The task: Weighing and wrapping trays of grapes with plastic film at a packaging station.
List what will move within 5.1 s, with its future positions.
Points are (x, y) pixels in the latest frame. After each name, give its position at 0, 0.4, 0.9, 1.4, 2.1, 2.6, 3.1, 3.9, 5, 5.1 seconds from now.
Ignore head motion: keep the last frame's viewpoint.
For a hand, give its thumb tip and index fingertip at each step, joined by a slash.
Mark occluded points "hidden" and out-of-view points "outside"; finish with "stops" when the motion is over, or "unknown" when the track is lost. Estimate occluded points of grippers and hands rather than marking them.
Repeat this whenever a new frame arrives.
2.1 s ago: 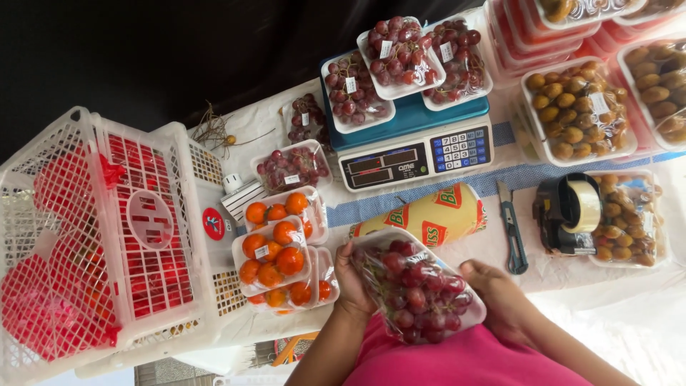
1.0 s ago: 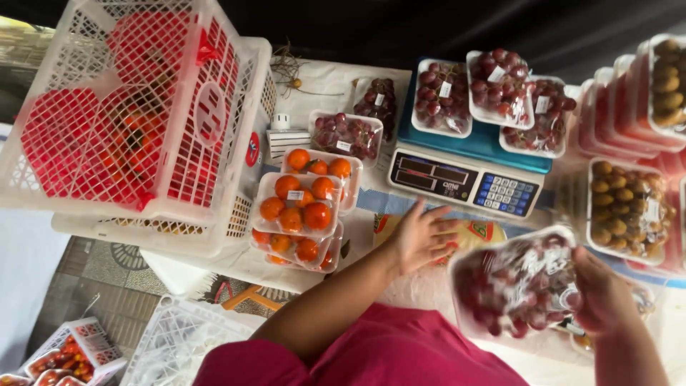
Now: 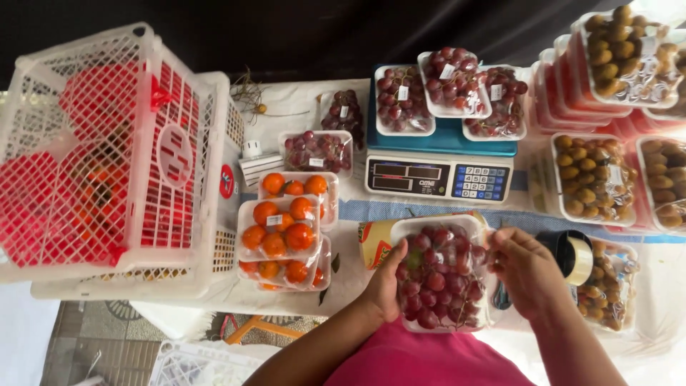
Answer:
film-wrapped white tray of red grapes: (441, 274) (443, 281) (454, 286) (425, 264) (420, 277) (415, 271) (421, 271) (435, 267) (456, 303) (453, 291)
left hand: (407, 240)/(445, 240) (410, 247)/(440, 251) (423, 247)/(458, 255) (380, 238)/(419, 231) (372, 240)/(405, 235) (363, 237)/(394, 232) (372, 238)/(401, 233) (387, 234)/(417, 232) (433, 293)/(411, 283) (431, 284)/(409, 274)
right hand: (500, 237)/(495, 249) (521, 225)/(519, 240) (471, 242)/(476, 239) (488, 280)/(477, 294) (474, 280)/(478, 295) (476, 289)/(460, 296) (500, 270)/(492, 284) (449, 273)/(419, 262) (473, 294)/(482, 275) (481, 293)/(496, 272)

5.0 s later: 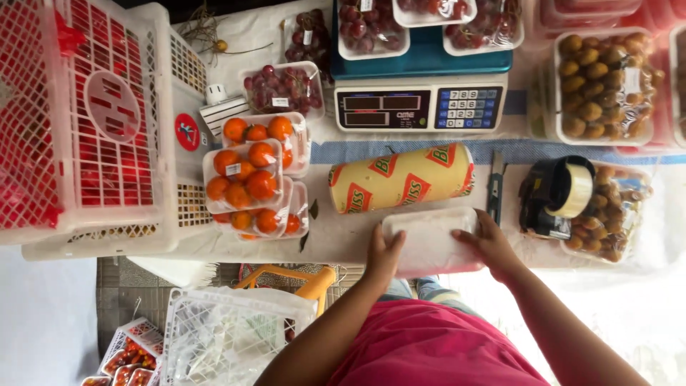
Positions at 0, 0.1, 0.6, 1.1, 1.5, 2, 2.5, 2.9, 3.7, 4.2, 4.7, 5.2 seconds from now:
left hand: (408, 232)/(389, 223) (405, 223)/(385, 214) (549, 243)/(550, 224) (553, 238)/(542, 225) (569, 242)/(555, 253) (552, 254)/(550, 252) (402, 276)/(400, 255) (401, 269)/(393, 253) (390, 246)/(389, 246) (478, 254)/(486, 250) (552, 239)/(540, 225) (541, 234)/(534, 220)
right hand: (448, 231)/(462, 211) (459, 229)/(478, 207) (559, 224)/(552, 228) (560, 345)/(549, 346) (545, 346)/(540, 349) (573, 322)/(569, 325) (473, 249)/(488, 246) (456, 251)/(486, 249) (473, 243)/(495, 227) (570, 238)/(578, 232) (559, 221)/(556, 228) (561, 337)/(550, 340)

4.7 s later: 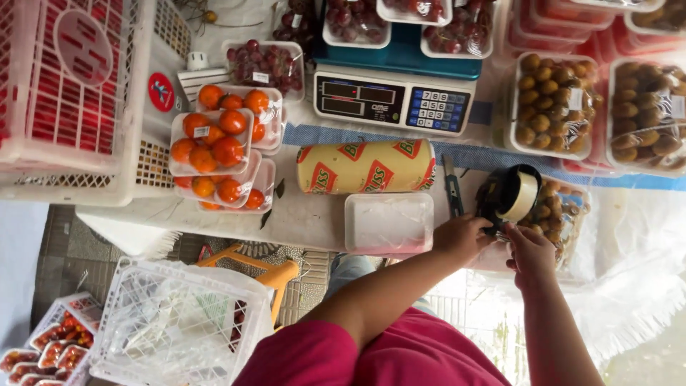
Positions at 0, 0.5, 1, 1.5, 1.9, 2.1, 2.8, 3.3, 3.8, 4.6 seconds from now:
film-wrapped white tray of red grapes: (388, 223) (388, 223) (388, 223) (388, 223) (390, 221) (392, 221) (396, 222) (399, 223) (354, 190) outside
left hand: (498, 238)/(490, 225) (490, 233)/(486, 221) (511, 239)/(500, 243) (476, 237)/(473, 235) (355, 221)/(356, 206) (351, 220)/(351, 205) (361, 206)/(341, 205) (343, 206)/(349, 217) (259, 183)/(268, 170) (190, 72)/(185, 54)
right hand: (506, 223)/(504, 229) (495, 331)/(485, 334) unknown

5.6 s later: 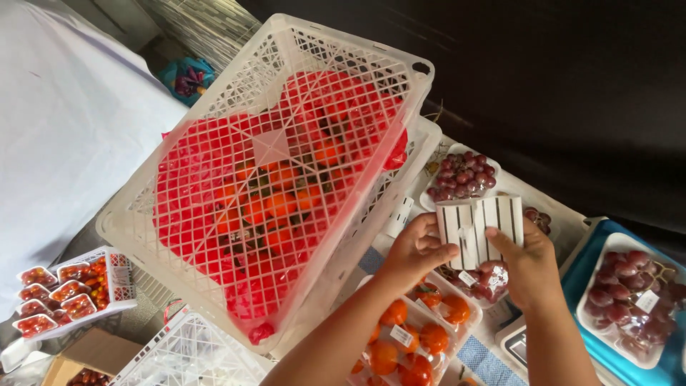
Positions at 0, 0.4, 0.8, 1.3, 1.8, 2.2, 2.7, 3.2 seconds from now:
folded strip of white label stickers: (480, 231) (478, 269) (504, 292) (485, 283) (461, 282) (437, 276) (442, 260) (433, 261)
left hand: (459, 252)/(447, 220) (479, 279)/(471, 247) (460, 257)/(469, 247) (467, 258)/(458, 258) (455, 255)/(465, 269) (425, 239)/(430, 250) (406, 223)/(441, 239) (418, 243)/(419, 221)
right hand: (486, 225)/(489, 223) (499, 273)/(494, 255) (552, 296)/(565, 276) (467, 309)/(460, 289) (466, 306)/(462, 308) (437, 291)/(430, 274) (481, 273)/(486, 260) (467, 171)/(469, 171)

